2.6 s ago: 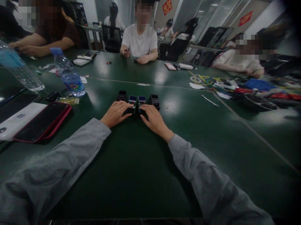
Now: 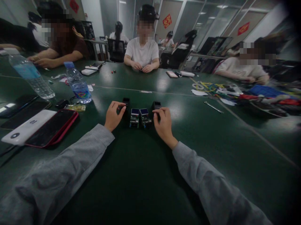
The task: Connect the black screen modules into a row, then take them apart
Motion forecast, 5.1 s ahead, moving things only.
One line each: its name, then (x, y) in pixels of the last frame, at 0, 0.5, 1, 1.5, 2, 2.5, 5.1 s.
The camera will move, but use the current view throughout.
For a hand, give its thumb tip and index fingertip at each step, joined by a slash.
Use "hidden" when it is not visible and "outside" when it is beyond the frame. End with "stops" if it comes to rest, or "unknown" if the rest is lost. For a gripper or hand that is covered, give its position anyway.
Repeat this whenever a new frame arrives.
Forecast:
left hand: (126, 107)/(125, 106) (127, 112)/(123, 104) (126, 113)/(125, 106) (126, 113)/(125, 106) (123, 106)/(122, 104) (128, 109)/(127, 109) (130, 112)/(127, 112)
right hand: (156, 115)/(153, 112) (156, 116)/(154, 110) (156, 117)/(152, 109) (156, 116)/(152, 110) (155, 115)/(160, 102) (145, 121)/(147, 110) unknown

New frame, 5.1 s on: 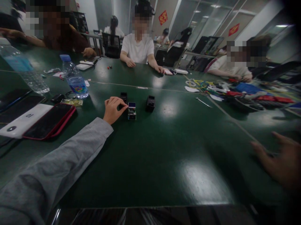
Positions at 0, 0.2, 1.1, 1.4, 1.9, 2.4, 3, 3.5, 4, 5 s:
black module casing: (150, 103) (150, 103) (233, 135) hidden hidden hidden hidden hidden hidden hidden
circuit board with screen: (132, 111) (132, 111) (132, 111) (132, 110) (132, 110) (132, 109) (132, 109) (132, 109) (132, 109) (137, 104)
black cased screen device: hidden hidden hidden hidden hidden (214, 144) (150, 103) stops
left hand: (127, 106)/(125, 106) (126, 106)/(124, 107) (134, 121)/(135, 111) (133, 120)/(135, 111) (133, 120)/(135, 111) (125, 103)/(126, 101) (123, 104)/(124, 101) (124, 104)/(124, 102) (125, 105)/(125, 102) (126, 109)/(125, 105)

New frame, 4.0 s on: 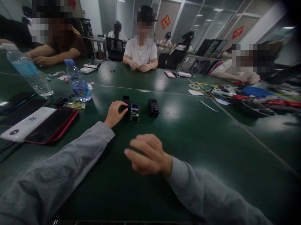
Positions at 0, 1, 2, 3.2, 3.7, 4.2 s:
black module casing: (125, 104) (126, 105) (129, 106) (130, 109) stops
circuit board with screen: (135, 112) (139, 108) (140, 108) (156, 133) (214, 155) outside
left hand: (127, 109)/(127, 106) (128, 112)/(127, 109) (131, 116)/(132, 113) (133, 116)/(132, 114) (128, 109)/(126, 103) (123, 114)/(127, 103)
right hand: (131, 152)/(123, 145) (143, 121)/(143, 109) (146, 120)/(148, 108) (156, 138)/(156, 132) unknown

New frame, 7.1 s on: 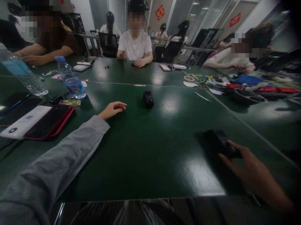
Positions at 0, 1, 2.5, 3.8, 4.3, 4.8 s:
black cased screen device: (222, 144) (132, 102) stops
left hand: (122, 110)/(126, 105) (125, 97)/(125, 96) (130, 97)/(129, 91) (131, 107)/(130, 101) stops
right hand: (212, 152)/(218, 138) (134, 108)/(136, 97) (134, 105)/(138, 98) (136, 106)/(136, 101) stops

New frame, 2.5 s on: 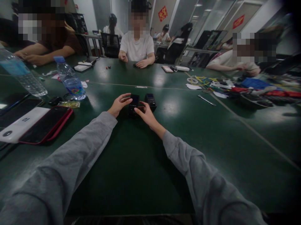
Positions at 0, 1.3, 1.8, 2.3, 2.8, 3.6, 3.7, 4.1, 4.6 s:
left hand: (131, 100)/(129, 94) (132, 111)/(131, 104) (131, 111)/(130, 102) (132, 110)/(130, 103) (132, 109)/(129, 97) (133, 112)/(131, 100) (133, 111)/(132, 100) (134, 108)/(133, 104) (138, 114)/(137, 101)
right hand: (134, 108)/(139, 101) (136, 110)/(137, 104) (136, 111)/(138, 103) (137, 110)/(137, 104) (137, 108)/(138, 104) (138, 108)/(139, 102) (137, 109)/(138, 103) (131, 116)/(134, 102) (138, 114)/(137, 101)

